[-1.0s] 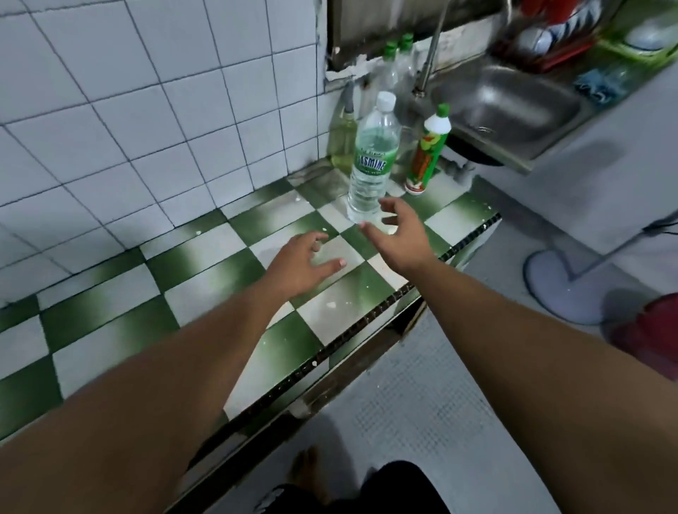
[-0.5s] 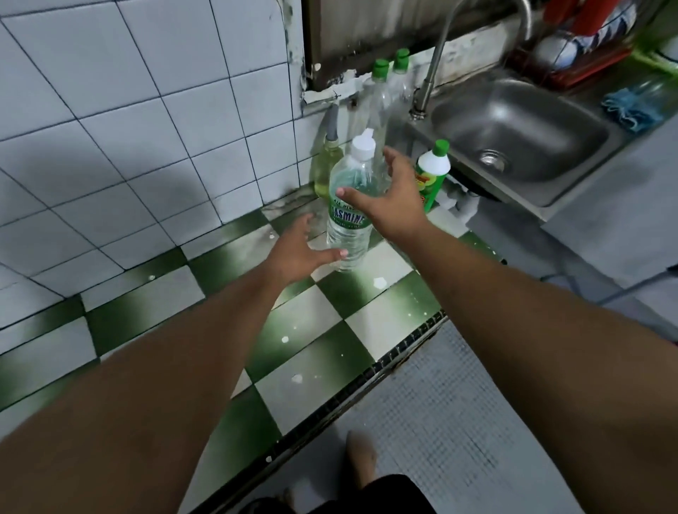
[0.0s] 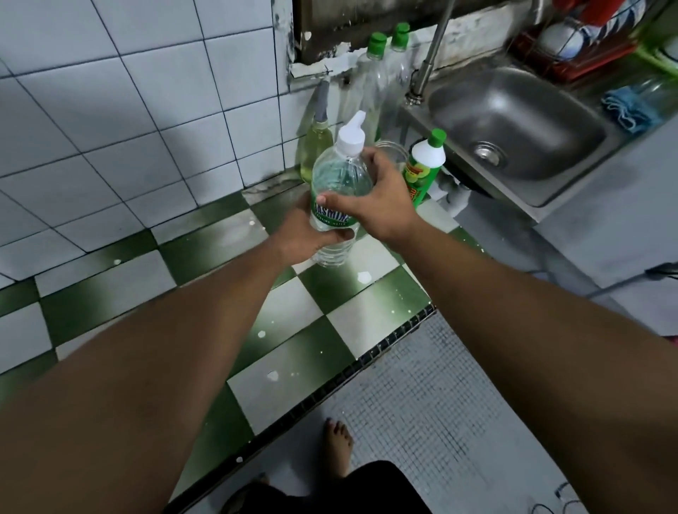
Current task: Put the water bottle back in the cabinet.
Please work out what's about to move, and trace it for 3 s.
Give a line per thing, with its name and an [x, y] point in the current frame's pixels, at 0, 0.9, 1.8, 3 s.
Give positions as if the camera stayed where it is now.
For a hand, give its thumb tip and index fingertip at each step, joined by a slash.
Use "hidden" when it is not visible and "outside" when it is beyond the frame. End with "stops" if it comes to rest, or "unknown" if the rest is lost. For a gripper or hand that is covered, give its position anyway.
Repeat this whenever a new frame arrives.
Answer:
clear water bottle with green label and white cap: [338, 199] [196, 472] outside [187, 467]
left hand: [347, 238]/[332, 203] [237, 510]/[199, 437] outside [195, 484]/[169, 456]
right hand: [319, 202]/[351, 161] outside/[183, 435] outside [175, 493]/[193, 438]

